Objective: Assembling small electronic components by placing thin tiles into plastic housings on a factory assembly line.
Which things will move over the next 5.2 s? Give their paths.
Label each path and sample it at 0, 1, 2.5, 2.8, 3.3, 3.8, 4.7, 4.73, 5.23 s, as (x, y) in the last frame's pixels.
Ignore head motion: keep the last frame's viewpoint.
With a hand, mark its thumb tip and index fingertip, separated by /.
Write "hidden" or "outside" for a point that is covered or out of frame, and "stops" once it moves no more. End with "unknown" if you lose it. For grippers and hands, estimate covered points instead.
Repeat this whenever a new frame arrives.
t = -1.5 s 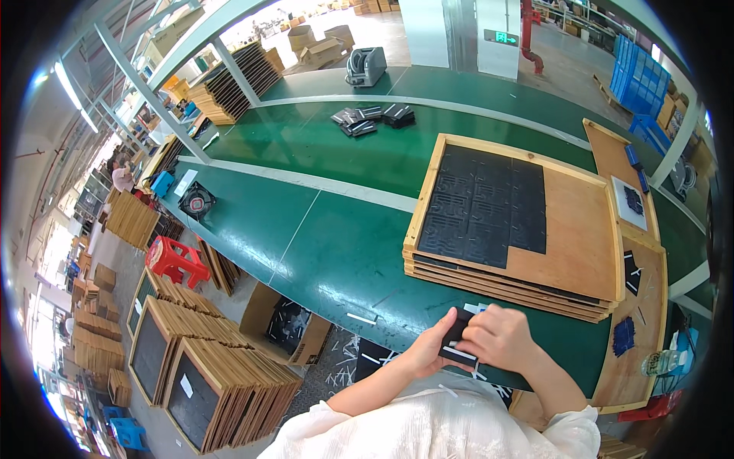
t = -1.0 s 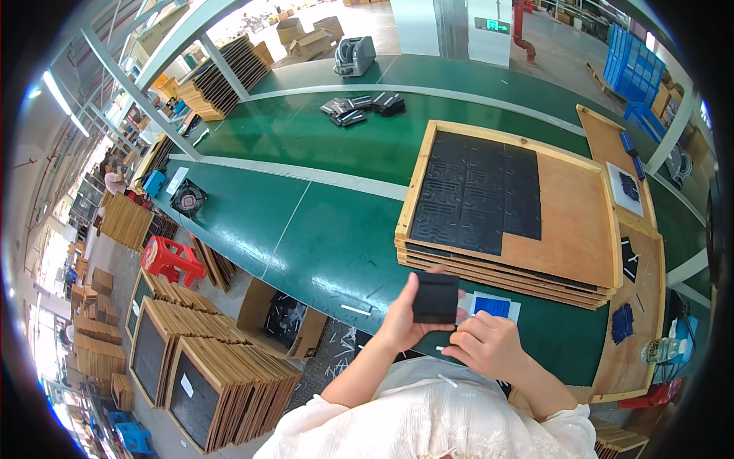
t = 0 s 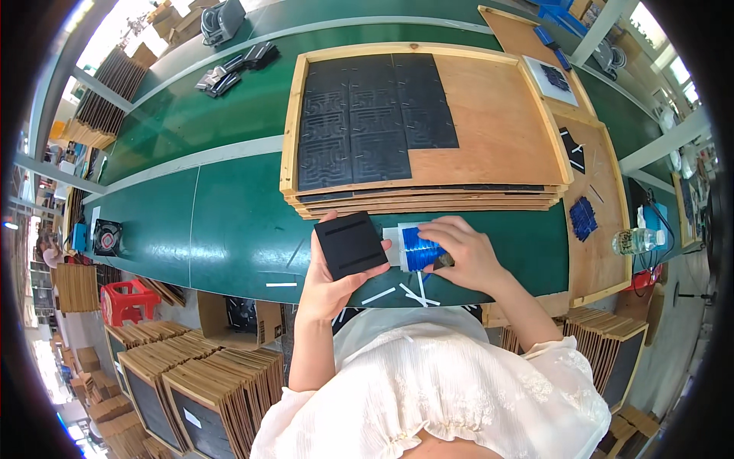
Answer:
black square backing board: (350, 244) (359, 245) (403, 251) stops
blue striped solar cell: (421, 248) (424, 247) (401, 247) (405, 247) stops
left hand: (368, 278)/(334, 209) (377, 275)/(346, 210) (417, 282)/(389, 217) (418, 283)/(391, 217) (420, 284)/(392, 216) (418, 288)/(391, 216) (418, 290)/(389, 216) (417, 290)/(390, 216) (410, 267)/(391, 216)
right hand: (428, 268)/(424, 240) (434, 273)/(424, 237) (420, 275)/(407, 231) stops

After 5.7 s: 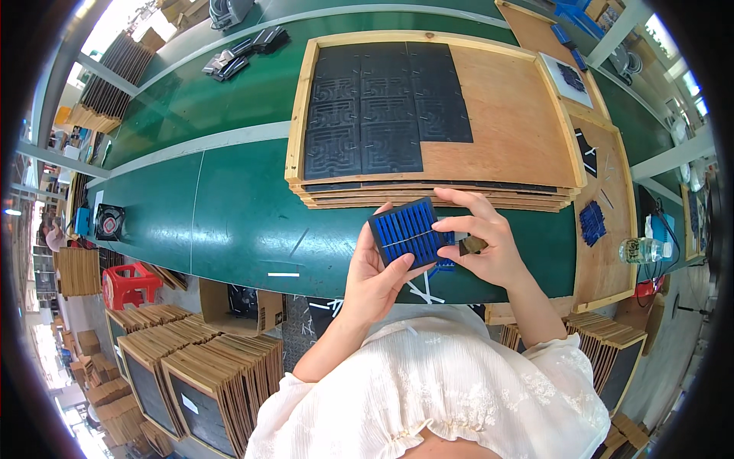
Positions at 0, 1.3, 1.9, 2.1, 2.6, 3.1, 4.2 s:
black square backing board: (406, 236) (417, 242) (424, 233) (424, 236) (458, 160) (449, 155) (449, 153)
blue striped solar cell: (407, 236) (418, 242) (425, 233) (425, 236) hidden hidden hidden
small olive-brown block tool: (473, 244) hidden (484, 223) (485, 227) (491, 182) (500, 171) (512, 250)
left hand: (411, 257)/(388, 204) (402, 256)/(398, 211) (389, 248)/(381, 226) (391, 244)/(394, 243) (379, 248)/(395, 233) (339, 240)/(349, 228) (274, 89)/(251, 76)
right hand: (437, 257)/(436, 227) (418, 247)/(425, 191) (451, 233)/(456, 195) (451, 240)/(453, 196) (458, 207)/(462, 130) (464, 179)/(466, 131) (506, 241)/(509, 239)

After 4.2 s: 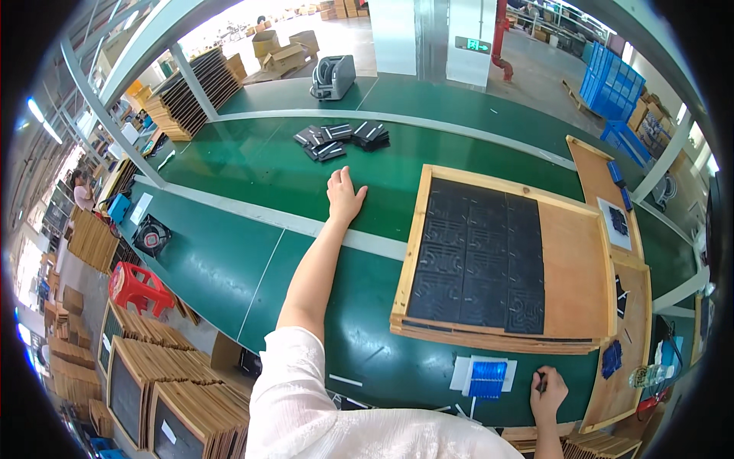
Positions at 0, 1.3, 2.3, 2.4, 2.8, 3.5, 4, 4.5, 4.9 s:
black square backing board: hidden hidden hidden hidden (351, 300) (373, 353) (400, 342) (411, 374) (440, 389)
bunch of black boards with white tape strips: (328, 150) (311, 183) (350, 297) (353, 299) (354, 311) (337, 303) stops
small olive-brown block tool: (541, 383) (542, 387) (540, 376) (540, 376) (540, 377) (487, 375) (429, 368) hidden hidden
left hand: (363, 188)/(345, 166) (292, 208)/(298, 187) (344, 318)/(351, 275) (345, 320)/(350, 272) (341, 321)/(343, 273) (364, 373)/(364, 325) (346, 350)/(341, 315) (372, 356)/(424, 342) (401, 362)/(464, 367)
right hand: (537, 375)/(541, 374) (543, 379)/(545, 378) (538, 367)/(542, 368) (538, 367)/(542, 368) (537, 367)/(542, 368) (411, 378)/(408, 368) (423, 360)/(430, 359) (434, 403)/(437, 395) (466, 381)/(482, 369)

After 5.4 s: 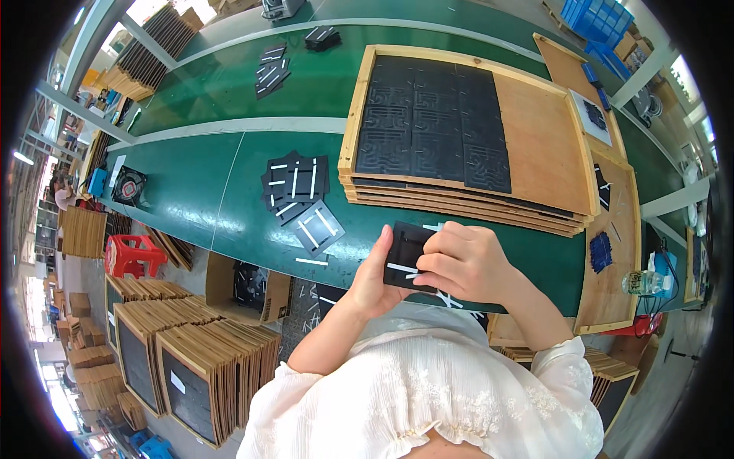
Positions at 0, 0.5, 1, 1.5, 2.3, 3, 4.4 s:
black square backing board: (409, 257) (385, 224) (389, 237) (400, 243) (407, 241) (431, 272) (440, 311)
small olive-brown block tool: hidden hidden (431, 314) (477, 267) (478, 268) (475, 287) (474, 265)
left hand: (378, 225)/(427, 236) (407, 247)/(360, 193) (362, 225)/(380, 198) (401, 279)/(395, 206) (415, 278)/(400, 206) (418, 293)/(441, 241) (407, 312)/(468, 301)
right hand: (420, 277)/(428, 262) (403, 313)/(398, 298) (418, 310)/(416, 299) (459, 276)/(462, 237) (463, 277)/(462, 237) (450, 277)/(452, 266) (448, 282)/(443, 268)

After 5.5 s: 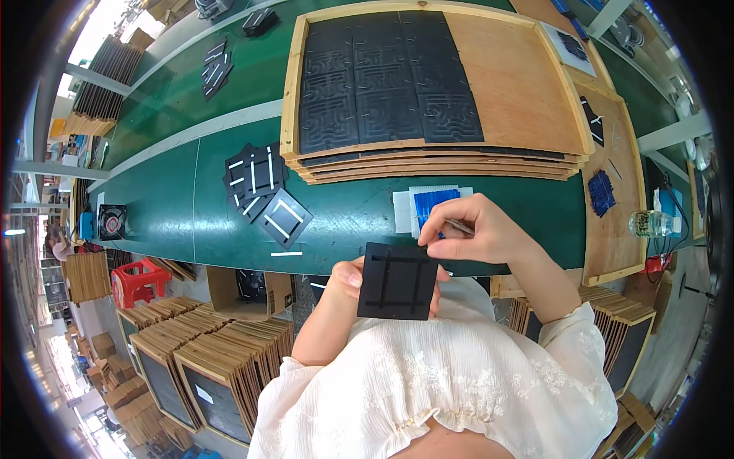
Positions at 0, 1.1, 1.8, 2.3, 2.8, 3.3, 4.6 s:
black square backing board: (397, 281) (370, 230) (394, 216) (409, 219) (411, 218) (409, 221) (407, 211)
blue striped solar cell: (434, 207) (436, 214) (433, 220) (408, 215) (408, 214) (411, 215) (404, 207)
small olive-brown block tool: (459, 227) (459, 232) (473, 240) (449, 237) (451, 235) (454, 235) (472, 217)
left hand: (349, 280)/(440, 264) (380, 268)/(349, 187) (404, 252)/(376, 181) (416, 254)/(389, 182) (419, 255)/(390, 180) (419, 258)/(392, 182) (406, 232)/(380, 180)
right hand: (431, 248)/(426, 244) (443, 242)/(439, 200) (443, 255)/(439, 202) (425, 248)/(418, 200) (425, 249)/(414, 198) (426, 252)/(413, 200) (433, 233)/(433, 198)

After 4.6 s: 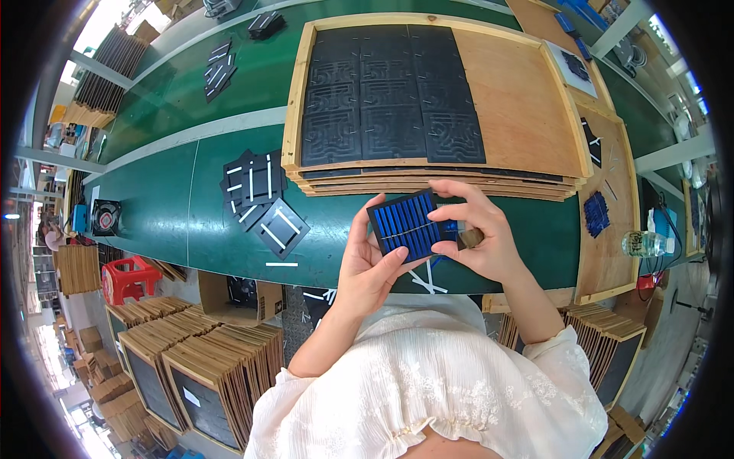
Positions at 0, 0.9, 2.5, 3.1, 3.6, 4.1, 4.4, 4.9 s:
small olive-brown block tool: (470, 238) (468, 237) (456, 244) (454, 245) (462, 233) stops
left hand: (404, 249)/(380, 196) (396, 242)/(378, 196) (403, 255)/(371, 193) (398, 254)/(366, 192) (402, 253)/(363, 190) (401, 251)/(364, 194) (384, 239)/(368, 194) (401, 247)/(372, 196)
right hand: (431, 252)/(433, 217) (431, 251)/(429, 219) (421, 253)/(430, 189) (420, 251)/(430, 182) (433, 238)/(432, 190) (431, 237)/(428, 199) (435, 238)/(426, 210) (429, 241)/(431, 192)

